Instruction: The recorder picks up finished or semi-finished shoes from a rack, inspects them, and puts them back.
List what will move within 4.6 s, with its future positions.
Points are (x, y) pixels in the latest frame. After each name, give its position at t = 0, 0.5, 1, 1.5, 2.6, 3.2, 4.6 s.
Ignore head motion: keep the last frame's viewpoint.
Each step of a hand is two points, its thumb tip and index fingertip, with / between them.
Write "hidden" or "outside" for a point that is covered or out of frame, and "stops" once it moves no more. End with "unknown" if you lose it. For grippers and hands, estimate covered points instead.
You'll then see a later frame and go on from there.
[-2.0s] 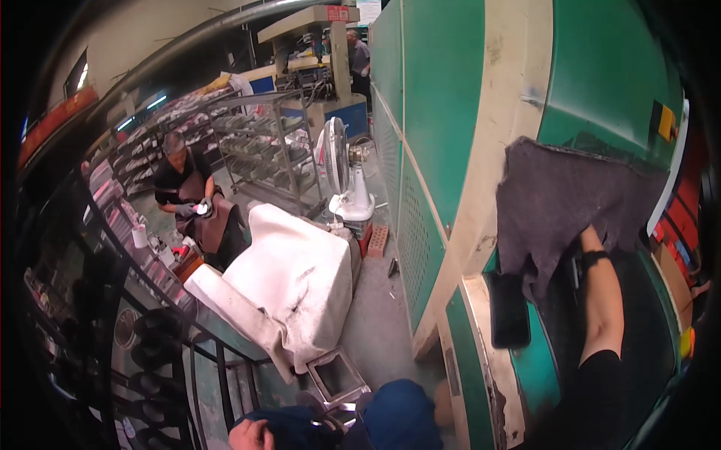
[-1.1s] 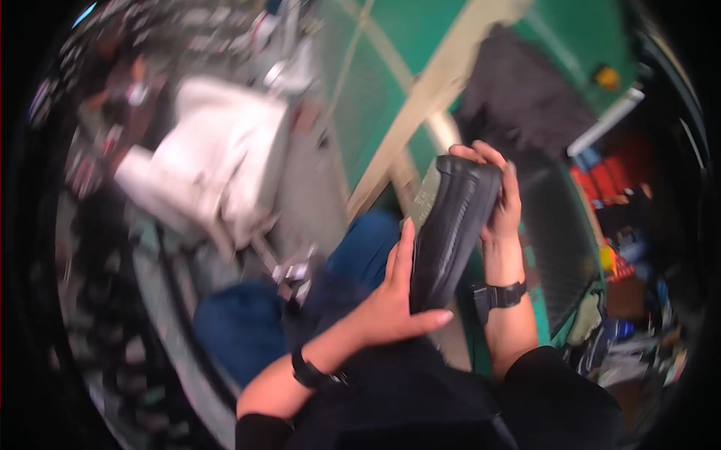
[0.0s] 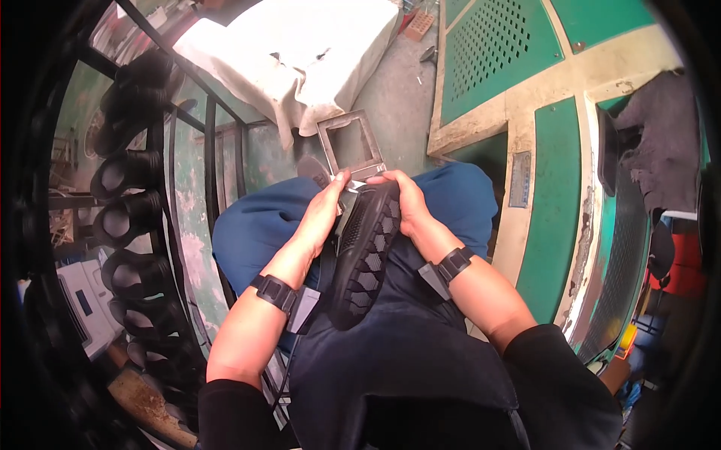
black shoe: (365, 252) (357, 250) (349, 260) (353, 266) (360, 267) (200, 325) hidden
left hand: (337, 174)/(347, 174) (338, 173)/(352, 172) (335, 176)/(359, 182) (342, 186)/(360, 187) (327, 287)/(364, 273) (239, 406)/(188, 291) (285, 385)/(288, 382)
right hand: (388, 171)/(370, 180) (372, 163)/(355, 171) (361, 181)/(348, 194) (351, 188)/(336, 196) (385, 152)/(358, 165) (329, 61)/(301, 78) (251, 291)/(246, 284)

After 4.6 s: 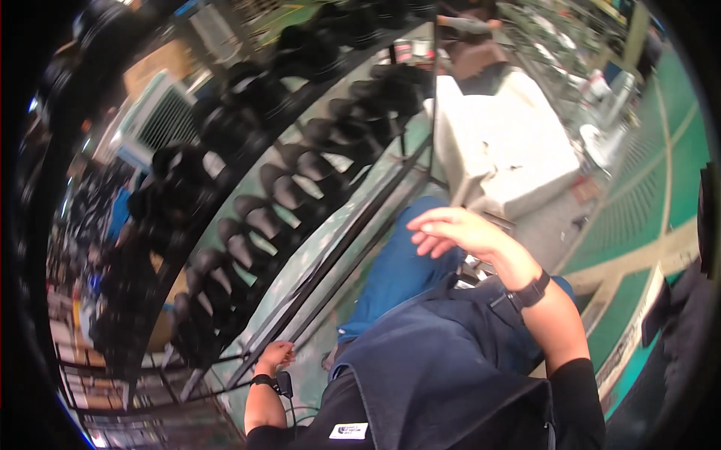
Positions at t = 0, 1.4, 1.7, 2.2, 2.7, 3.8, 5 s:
left hand: (290, 346)/(293, 348) (430, 219)/(432, 207) (427, 210)/(429, 200) (431, 217)/(433, 205) (416, 219)/(422, 212) (417, 221)/(424, 216) (415, 230)/(421, 223)

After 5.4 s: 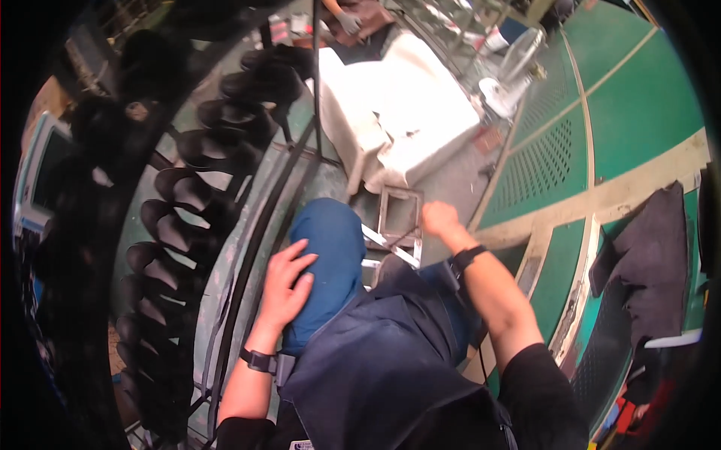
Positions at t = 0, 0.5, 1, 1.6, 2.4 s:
left hand: (306, 280)/(309, 259) (277, 299)/(274, 282) (256, 352)/(252, 341) (346, 246)/(354, 234) (232, 345)/(236, 335)
right hand: (428, 220)/(430, 218) (431, 186)/(433, 187) (449, 177)/(447, 159) (522, 362)/(530, 347) (531, 347)/(532, 345)

